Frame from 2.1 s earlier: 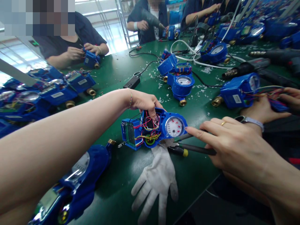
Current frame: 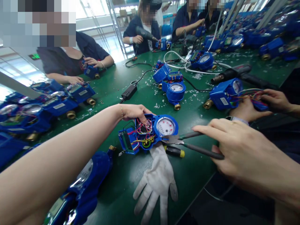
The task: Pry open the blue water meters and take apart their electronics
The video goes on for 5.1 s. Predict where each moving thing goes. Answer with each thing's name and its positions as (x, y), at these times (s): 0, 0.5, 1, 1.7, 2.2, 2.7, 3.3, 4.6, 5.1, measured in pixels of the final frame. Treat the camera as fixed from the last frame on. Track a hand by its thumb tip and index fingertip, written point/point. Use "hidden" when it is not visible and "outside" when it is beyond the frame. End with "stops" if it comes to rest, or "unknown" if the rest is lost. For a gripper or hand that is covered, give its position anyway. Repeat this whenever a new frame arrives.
blue water meter with exposed wires: (151, 131) (146, 130) (138, 112) (140, 95) stops
blue water meter with dial: (84, 186) (84, 186) (84, 186) (84, 186) (84, 186) (84, 186) outside outside outside
LCD circuit board module in blue tray: (57, 209) (57, 209) (57, 209) (57, 209) (57, 209) (57, 209) outside outside outside
dark-handled cutting pliers: (187, 142) (174, 174) hidden hidden hidden (118, 135) (106, 143) stops
yellow and black screwdriver: (172, 151) (172, 151) (172, 151) (172, 151) (172, 151) (172, 151) (172, 151) hidden (134, 168)
left hand: (149, 127)/(158, 120) (146, 124)/(153, 119) (139, 104)/(141, 102) (128, 95)/(133, 97) unknown
right hand: (214, 147)/(194, 134) (195, 180)/(179, 165) (203, 134)/(198, 124) (245, 101)/(234, 96) unknown

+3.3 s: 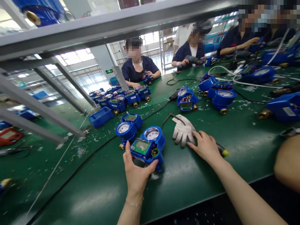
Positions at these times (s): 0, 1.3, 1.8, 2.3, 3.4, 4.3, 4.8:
blue water meter with dial: (149, 146) (141, 154) (147, 153) (151, 156) (156, 168) (158, 172) (156, 163)
LCD circuit board module in blue tray: (141, 148) (132, 156) (140, 156) (147, 162) (157, 176) (159, 177) (166, 175)
white work glove: (183, 129) (183, 129) (183, 129) (183, 129) (198, 144) (179, 185) (176, 171)
yellow and black screwdriver: (217, 148) hidden (196, 132) (177, 135) (214, 129) (213, 167) (204, 177)
left hand: (155, 158)/(127, 142) (143, 170)/(117, 152) (154, 172)/(123, 150) (165, 178)/(134, 156) (152, 178)/(139, 164) (166, 157)/(170, 159) (179, 192)/(175, 156)

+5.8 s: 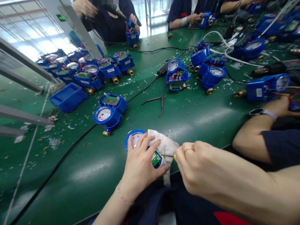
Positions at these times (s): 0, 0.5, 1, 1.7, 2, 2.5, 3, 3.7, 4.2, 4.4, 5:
blue water meter with dial: (143, 149) (142, 150) (138, 151) (139, 150) (139, 152) (136, 150) (138, 150) (137, 150) (138, 151) (138, 154) (140, 153)
LCD circuit board module in blue tray: (156, 160) (154, 162) (153, 166) (151, 167) (151, 167) (150, 168) hidden hidden (150, 164) (148, 164) (135, 163)
white work glove: (165, 150) (164, 148) (163, 152) (163, 149) (160, 147) (161, 152) (160, 148) (160, 145) (162, 153) (160, 153) (161, 174)
yellow and black screwdriver: (176, 157) (179, 153) (176, 153) (186, 151) (183, 149) (180, 151) (182, 150) (182, 148) (178, 139) (179, 117) (167, 154)
left hand: (162, 162)/(161, 142) (168, 175)/(159, 147) (162, 168)/(158, 154) (162, 167)/(162, 144) (162, 169)/(161, 145) (159, 169)/(160, 147) (159, 165)/(159, 148) (160, 163)/(160, 146) (159, 171)/(158, 144) (156, 174)/(151, 141) (132, 174)/(124, 148)
right hand: (183, 166)/(190, 167) (189, 163)/(196, 164) (184, 152)/(186, 153) (192, 144)/(190, 147) (189, 143)/(187, 146) (186, 145)/(185, 145) (184, 143)/(185, 144) (183, 140)/(184, 140) (186, 132)/(187, 132) (178, 136)/(182, 132) (164, 168)/(167, 162)

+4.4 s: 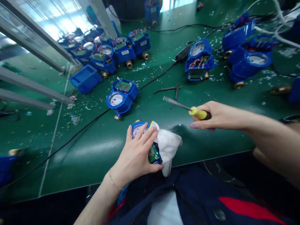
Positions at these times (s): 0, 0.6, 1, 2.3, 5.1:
LCD circuit board module in blue tray: (153, 154) (141, 150) (144, 152) (137, 133) (137, 135)
white work glove: (167, 146) (166, 161) (168, 138) (181, 142) (160, 144)
yellow and black screwdriver: (195, 112) (174, 147) (183, 129) (189, 113) hidden
left hand: (160, 164)/(159, 132) (138, 159)/(132, 134) (152, 158)/(131, 134) (140, 145)/(143, 121) (144, 143)/(137, 123)
right hand: (190, 132)/(195, 129) (169, 160)/(173, 155) (172, 137)/(180, 135) (174, 120)/(184, 126) unknown

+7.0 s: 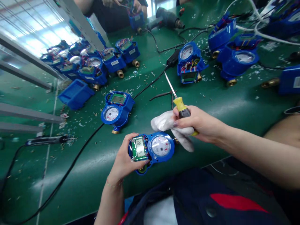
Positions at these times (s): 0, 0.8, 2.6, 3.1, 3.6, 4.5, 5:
blue water meter with dial: (151, 150) (149, 152) (145, 151) stops
white work glove: (171, 126) (173, 142) (166, 153) stops
yellow and black screwdriver: (180, 104) (168, 138) (149, 144) (151, 141) (157, 137) (165, 132) (169, 132)
left hand: (148, 158)/(138, 136) (149, 161)/(139, 137) (143, 157)/(153, 152) (147, 153)/(139, 132) (147, 156)/(140, 134) (147, 158)/(140, 136) (148, 158)/(139, 137)
right hand: (175, 129)/(177, 119) (164, 147)/(164, 142) (162, 149)/(167, 149) (160, 137)/(163, 140) unknown

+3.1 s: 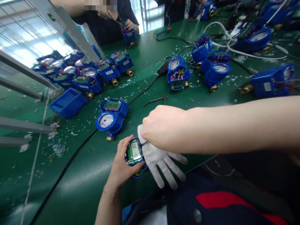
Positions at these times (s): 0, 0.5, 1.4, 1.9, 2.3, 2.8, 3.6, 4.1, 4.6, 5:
blue water meter with dial: (139, 156) (140, 157) (141, 157) (140, 157) (141, 157) (140, 154) (145, 155) (145, 154) (148, 163) (148, 164)
LCD circuit board module in blue tray: (135, 152) (136, 153) (136, 155) (135, 154) (134, 154) (134, 152) (130, 155) (130, 160) (156, 194) (163, 190)
white work glove: (160, 158) (160, 158) (160, 158) (160, 158) (160, 158) (160, 158) (162, 142) (174, 111) (172, 114) (172, 114)
yellow and black screwdriver: (145, 143) (151, 139) (159, 134) (163, 134) (163, 135) (164, 134) (163, 131) (170, 124) (164, 124) (164, 124)
left hand: (142, 157)/(134, 136) (142, 159)/(135, 138) (143, 161)/(135, 139) (144, 161)/(134, 140) (144, 161)/(133, 140) (143, 162)/(132, 140) (142, 167)/(120, 143) (145, 166)/(120, 157) (168, 200)/(172, 201) (166, 207)/(180, 197)

